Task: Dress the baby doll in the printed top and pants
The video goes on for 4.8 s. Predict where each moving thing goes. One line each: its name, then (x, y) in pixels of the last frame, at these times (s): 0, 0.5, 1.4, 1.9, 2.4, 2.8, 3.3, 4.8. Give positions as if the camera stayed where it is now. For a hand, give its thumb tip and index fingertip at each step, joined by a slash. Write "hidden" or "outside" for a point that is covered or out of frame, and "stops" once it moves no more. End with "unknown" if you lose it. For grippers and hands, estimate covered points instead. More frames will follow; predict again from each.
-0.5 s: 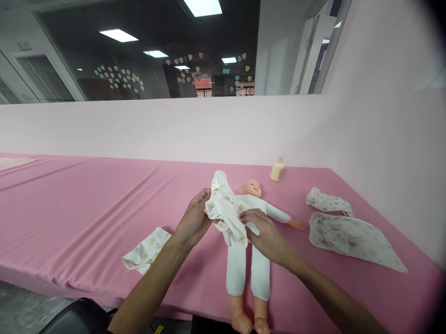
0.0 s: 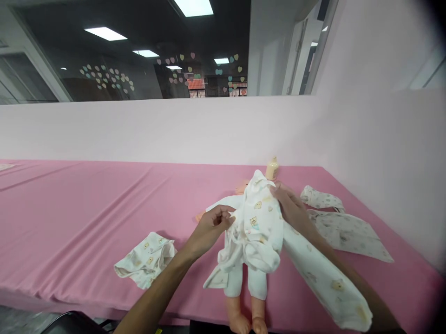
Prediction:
white printed baby top: (256, 232) (235, 231) (243, 223) (253, 219) (218, 224) (236, 205) (222, 270) (213, 284)
left hand: (234, 221)/(234, 211) (213, 204)/(215, 203) (193, 207)/(201, 202) (277, 258)/(265, 239) (235, 213)/(241, 213) (193, 200)/(205, 185) (189, 242)/(193, 241) (132, 228)/(134, 223)
right hand: (271, 187)/(281, 203) (271, 219)/(272, 218) (301, 201)/(296, 204) (268, 183)/(257, 186) (241, 237)/(245, 201) (240, 250)/(241, 237) (249, 248)/(255, 253) (263, 230)/(262, 234)

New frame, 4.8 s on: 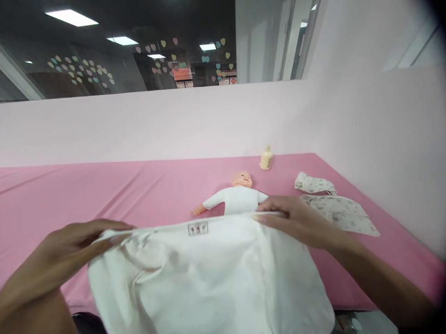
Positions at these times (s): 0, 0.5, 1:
white printed baby top: (213, 274) (218, 244) (223, 244)
baby doll with white cloth body: (241, 202) (241, 202) (250, 207)
left hand: (126, 228)/(128, 222) (194, 205)/(196, 201) (232, 199)/(230, 209)
right hand: (259, 218)/(258, 222) (240, 197)/(239, 201) (260, 200)/(258, 204)

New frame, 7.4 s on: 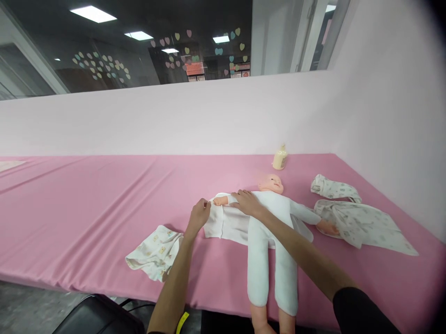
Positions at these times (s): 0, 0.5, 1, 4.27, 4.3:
white printed baby top: (231, 224) (230, 224) (232, 227) (290, 215) (290, 215)
baby doll with white cloth body: (270, 227) (268, 228) hidden (255, 224) (255, 224)
left hand: (210, 202)/(209, 207) (214, 197)/(213, 199) (244, 204)/(241, 198) (282, 200)/(280, 197) (282, 201)/(279, 197)

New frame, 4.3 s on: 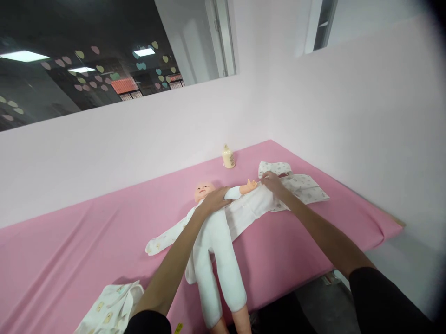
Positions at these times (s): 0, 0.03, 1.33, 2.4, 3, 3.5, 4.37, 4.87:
white printed baby top: (245, 210) (245, 210) hidden (244, 216) (239, 217) (239, 216) (237, 211) (212, 232)
baby doll with white cloth body: (215, 234) (214, 234) (215, 237) (217, 237) (213, 238) (214, 238) (218, 234) (216, 243)
left hand: (232, 200)/(230, 198) (232, 201)/(230, 198) (248, 204)/(249, 198) (249, 195)/(247, 191) (247, 198)/(243, 196) (241, 204)/(242, 199) (202, 222)/(195, 215) (194, 239)/(194, 236)

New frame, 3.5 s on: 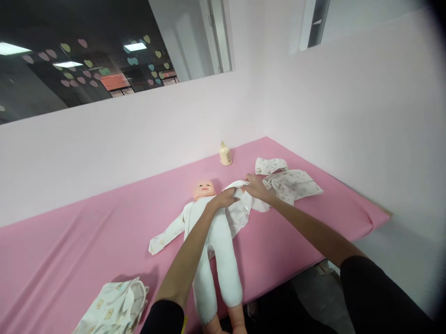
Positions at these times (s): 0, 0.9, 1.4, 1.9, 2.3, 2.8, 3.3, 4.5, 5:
white printed baby top: (237, 212) (235, 207) (210, 228) (215, 223) (219, 226) (217, 226) (215, 226) (215, 229) (215, 231)
left hand: (238, 200)/(239, 195) (201, 218)/(193, 212) (193, 235)/(192, 232) (208, 238)/(205, 230) (207, 212)/(200, 215) (194, 212)/(198, 208) (199, 206)/(202, 206) (204, 206)/(209, 205) (205, 204)/(209, 206)
right hand: (245, 187)/(244, 184) (248, 213)/(253, 212) (229, 222)/(228, 221) (226, 231)/(229, 228) (220, 203)/(227, 205) (224, 205)/(228, 205) (214, 195)/(221, 201) (207, 202)/(203, 202) (207, 203)/(203, 202)

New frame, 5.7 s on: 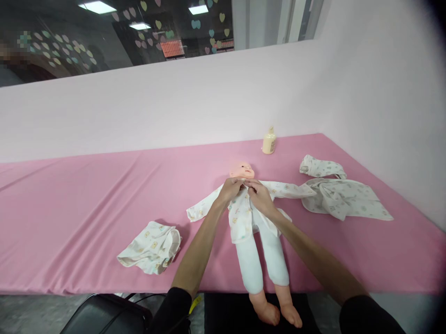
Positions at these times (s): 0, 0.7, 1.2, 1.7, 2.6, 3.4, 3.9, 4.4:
white printed baby top: (247, 213) (248, 213) (247, 214) (248, 210) (251, 206) stops
left hand: (243, 181)/(247, 187) (243, 185)/(244, 189) (242, 185)/(243, 190) (241, 188)/(242, 186) (239, 197)/(242, 195) (244, 198)/(250, 196) (244, 197)/(249, 198) (246, 196)/(253, 197)
right hand: (251, 188)/(241, 185) (250, 186)/(245, 184) (251, 191)/(245, 188) (252, 197)/(248, 196) (258, 195)/(257, 200) (253, 193)/(253, 200) (253, 200)/(247, 194) (251, 202)/(246, 192)

